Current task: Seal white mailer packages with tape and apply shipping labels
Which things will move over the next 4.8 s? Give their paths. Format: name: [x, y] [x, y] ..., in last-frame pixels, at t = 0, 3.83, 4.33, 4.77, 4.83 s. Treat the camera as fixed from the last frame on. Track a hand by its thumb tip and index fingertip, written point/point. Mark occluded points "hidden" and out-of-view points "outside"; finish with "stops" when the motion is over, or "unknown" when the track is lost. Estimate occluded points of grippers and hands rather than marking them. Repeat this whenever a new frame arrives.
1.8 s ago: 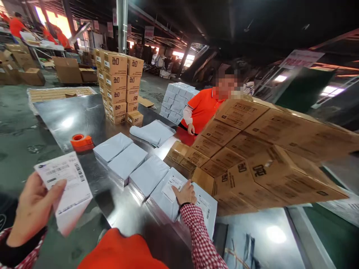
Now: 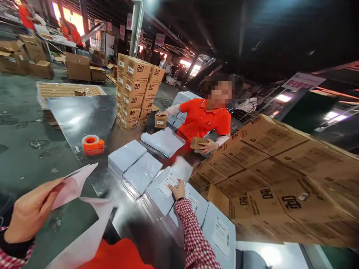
strip of shipping labels: [73, 185] hidden hidden [22, 167] [30, 170]
right hand: [168, 184]/[174, 179] [150, 162]/[155, 158] [145, 161]/[152, 155] unknown

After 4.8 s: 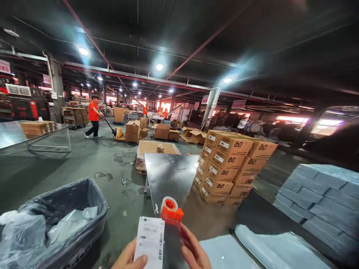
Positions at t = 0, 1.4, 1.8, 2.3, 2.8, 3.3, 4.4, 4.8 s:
strip of shipping labels: [150, 241] [142, 227] [154, 227] [162, 228] outside hidden hidden outside
left hand: [146, 252]/[153, 238] [135, 219]/[137, 215] [147, 220]/[147, 219] [151, 223]/[150, 227] outside unknown
right hand: [182, 243]/[178, 226] [228, 261]/[236, 256] [223, 258]/[239, 254] [205, 237]/[190, 229] outside unknown

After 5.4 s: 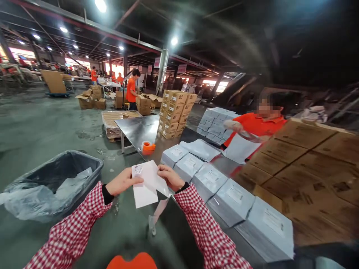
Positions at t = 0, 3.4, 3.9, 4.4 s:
strip of shipping labels: [146, 183] hidden [39, 201] [56, 179]
label backing paper strip: [160, 205] hidden [92, 172] [67, 136]

